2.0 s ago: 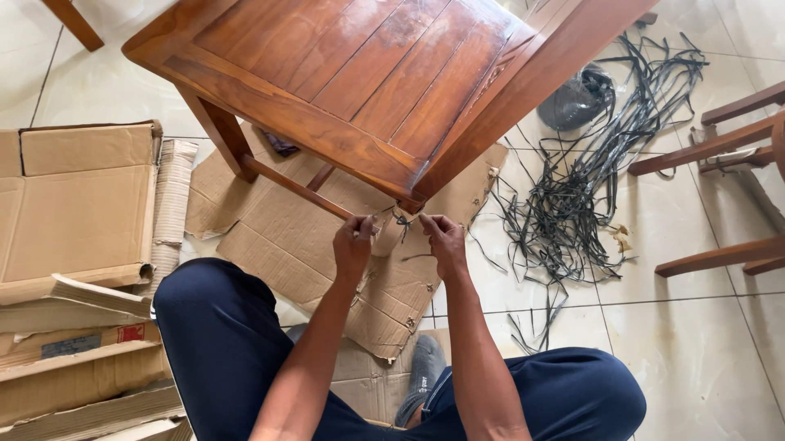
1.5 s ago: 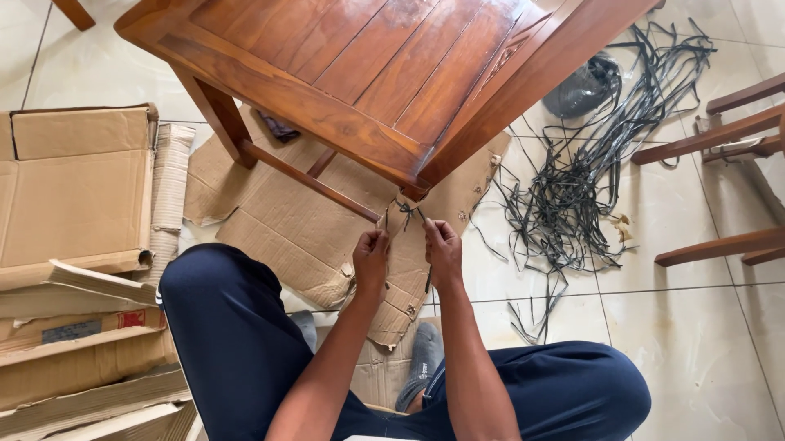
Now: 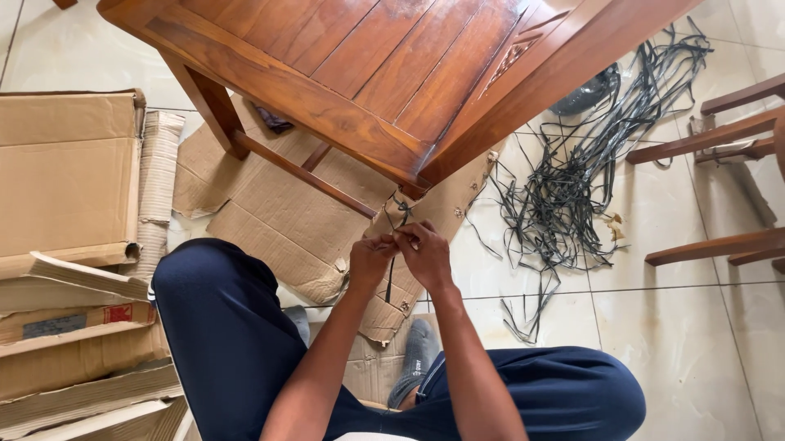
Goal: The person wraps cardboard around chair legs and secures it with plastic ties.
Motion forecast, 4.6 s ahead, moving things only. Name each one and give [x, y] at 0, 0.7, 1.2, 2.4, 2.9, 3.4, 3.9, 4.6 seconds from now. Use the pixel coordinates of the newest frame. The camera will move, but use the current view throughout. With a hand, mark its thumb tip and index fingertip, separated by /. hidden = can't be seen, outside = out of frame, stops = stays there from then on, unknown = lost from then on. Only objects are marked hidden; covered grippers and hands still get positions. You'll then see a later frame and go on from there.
left hand: [399, 242]/[400, 242] [393, 250]/[396, 245] [396, 230]/[399, 236] [386, 234]/[388, 222] [394, 242]/[389, 242] [383, 229]/[377, 237] [376, 216]/[371, 230] [364, 213]/[370, 229]
right hand: [400, 231]/[402, 228] [413, 244]/[401, 231] [409, 239]/[406, 234] [406, 239]/[400, 232] [407, 241]/[403, 232] [424, 225]/[425, 223] [422, 224]/[425, 221] [417, 235]/[412, 228]

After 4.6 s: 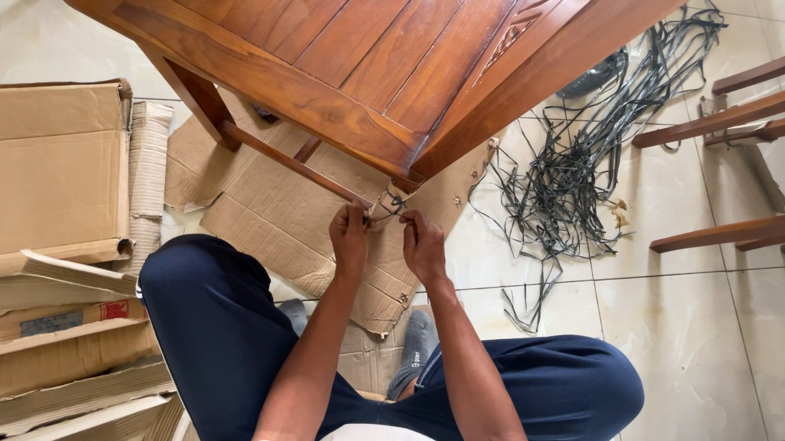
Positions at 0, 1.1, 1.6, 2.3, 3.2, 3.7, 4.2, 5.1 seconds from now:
left hand: [356, 201]/[363, 218] [398, 222]/[400, 230] [394, 218]/[389, 216] [393, 213]/[387, 212] [388, 211]/[385, 213] [389, 214]/[387, 218] [386, 217]/[381, 220] [388, 220]/[386, 216]
right hand: [411, 224]/[405, 217] [402, 230]/[400, 221] [398, 228]/[400, 222] [396, 230]/[398, 226] [395, 226]/[392, 223] [396, 227]/[397, 221] [395, 231]/[393, 220] [393, 229]/[388, 219]

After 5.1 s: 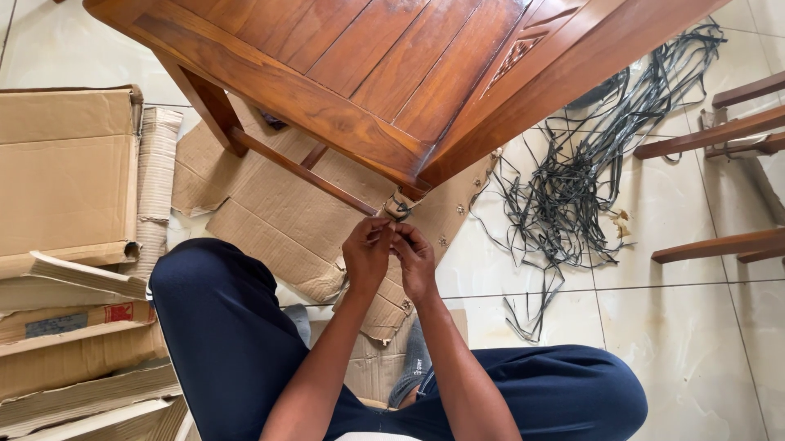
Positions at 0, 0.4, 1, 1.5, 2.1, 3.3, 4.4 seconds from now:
black plastic tie: [529, 333] [529, 333] [529, 333] [529, 333] [529, 333] [548, 324] [403, 269]
left hand: [391, 227]/[389, 223] [387, 219]/[385, 215] [384, 212]/[385, 212] [390, 220]/[390, 218] [385, 261]/[378, 266] [402, 303]/[398, 302] [380, 259]/[386, 266]
right hand: [397, 237]/[392, 227] [397, 233]/[397, 231] [395, 234]/[396, 237] [393, 239]/[392, 239] [399, 269]/[402, 261] [522, 310]/[537, 317] [400, 289]/[398, 290]

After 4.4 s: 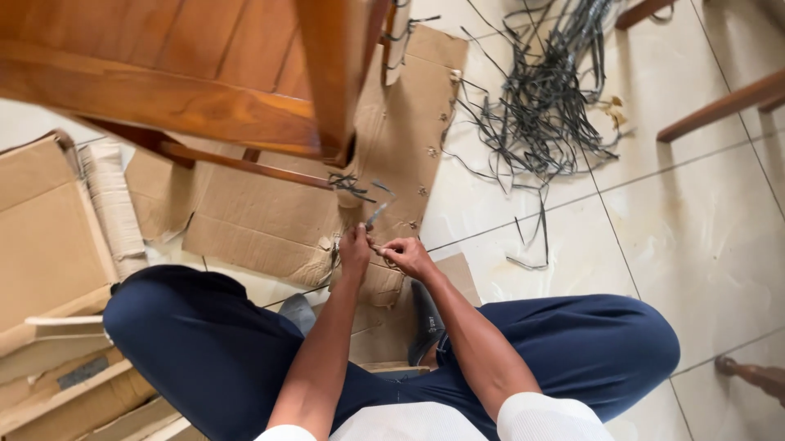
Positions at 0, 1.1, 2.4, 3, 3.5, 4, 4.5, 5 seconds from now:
black plastic tie: [378, 230] [351, 176] [349, 192] [347, 213] stops
left hand: [361, 225]/[369, 229] [323, 176]/[319, 151] [352, 212]/[348, 213] [358, 222]/[356, 218] [360, 218]/[358, 217] [361, 216]/[361, 214] [362, 217]/[362, 216] [365, 221]/[365, 215]
right hand: [384, 250]/[383, 250] [384, 161]/[382, 158] [391, 188]/[393, 194] [366, 202]/[367, 207] [373, 210]/[373, 215] [359, 231]/[358, 225] [377, 215]/[372, 210] [356, 210]/[359, 207]

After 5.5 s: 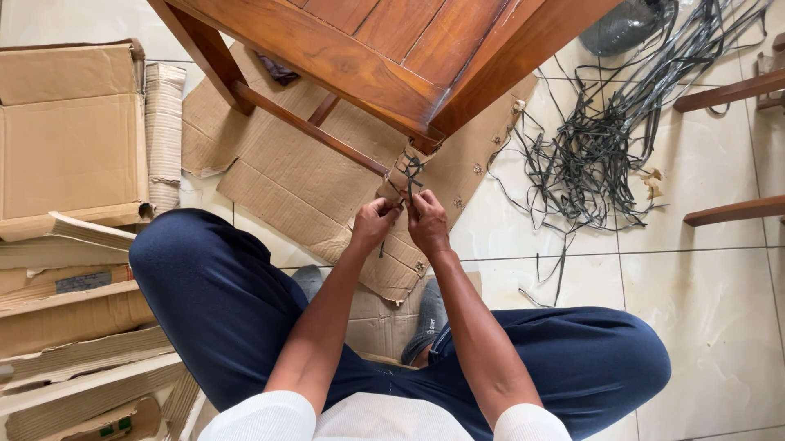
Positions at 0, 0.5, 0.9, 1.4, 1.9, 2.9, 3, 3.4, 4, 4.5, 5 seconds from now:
left hand: [400, 209]/[398, 211] [382, 189]/[391, 192] [392, 193]/[395, 194] [396, 198]/[397, 190] [400, 205]/[392, 208] [382, 188]/[376, 194] [381, 187]/[376, 194] [384, 193]/[380, 202] [398, 199]/[399, 214] [400, 188]/[397, 204] [397, 187]/[395, 189]
right hand: [407, 201]/[404, 193] [403, 198]/[407, 201] [404, 194]/[409, 193] [404, 196]/[406, 191] [408, 203]/[405, 196] [421, 189]/[427, 189] [422, 187]/[429, 187] [426, 188]/[431, 189] [405, 203]/[400, 195] stops

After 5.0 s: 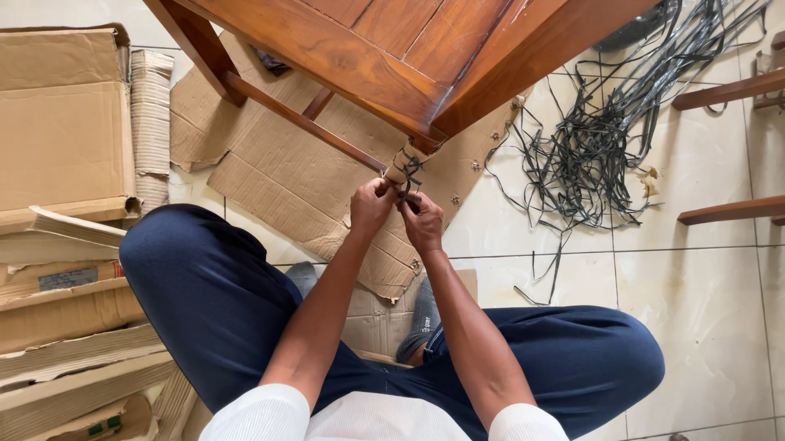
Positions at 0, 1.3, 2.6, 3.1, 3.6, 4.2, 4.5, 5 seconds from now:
black plastic tie: [402, 192] [401, 192] [403, 190] [405, 186] [415, 180] stops
left hand: [396, 185]/[393, 187] [386, 185]/[389, 195] [390, 179]/[388, 179] [389, 174]/[391, 174] [400, 175]/[402, 174] [379, 180]/[387, 181] [409, 211]/[403, 210] [416, 263]/[418, 243]
right hand: [400, 199]/[401, 197] [398, 198]/[400, 193] [401, 197]/[400, 195] [403, 194]/[403, 199] [405, 194]/[403, 200] [416, 217]/[415, 222] [427, 229]/[427, 234] [433, 238]/[435, 239]

